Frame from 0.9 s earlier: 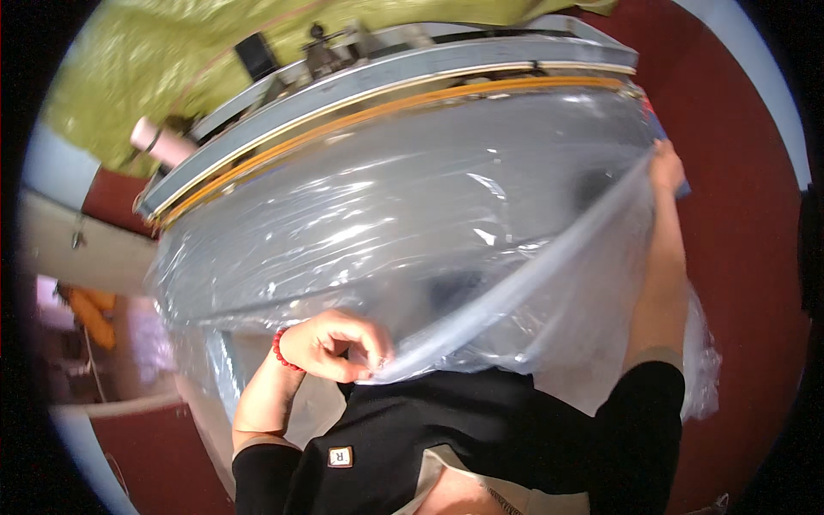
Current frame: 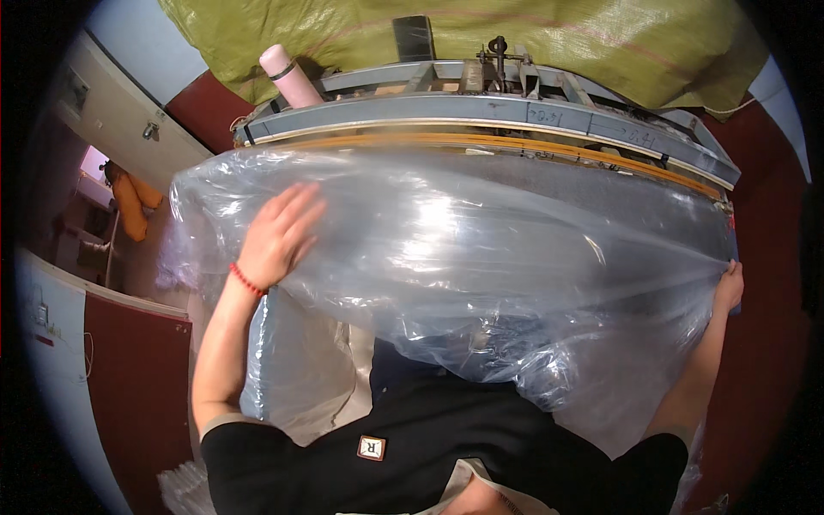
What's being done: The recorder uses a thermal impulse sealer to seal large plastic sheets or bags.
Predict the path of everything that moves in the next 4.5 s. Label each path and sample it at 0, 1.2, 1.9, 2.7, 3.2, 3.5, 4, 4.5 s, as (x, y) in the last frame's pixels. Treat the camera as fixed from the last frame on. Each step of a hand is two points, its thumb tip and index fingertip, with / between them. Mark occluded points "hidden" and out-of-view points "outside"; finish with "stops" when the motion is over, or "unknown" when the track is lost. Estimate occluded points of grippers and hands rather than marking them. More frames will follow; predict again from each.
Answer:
large clear plastic sheet: (457, 270) (473, 284) (501, 253) (469, 253) (445, 270) (537, 301) (497, 304) (509, 302)
left hand: (312, 235)/(322, 204) (376, 177)/(372, 168) (300, 144)/(303, 151) (293, 158)/(293, 156) (311, 232)/(304, 219) (413, 301)/(417, 250) (351, 232)/(348, 204) (399, 285)/(404, 273)
right hand: (734, 260)/(734, 266) (759, 280)/(754, 276) (698, 182)/(695, 187) (666, 139)/(671, 135) (604, 192)/(609, 194) (708, 253)/(710, 262) stops

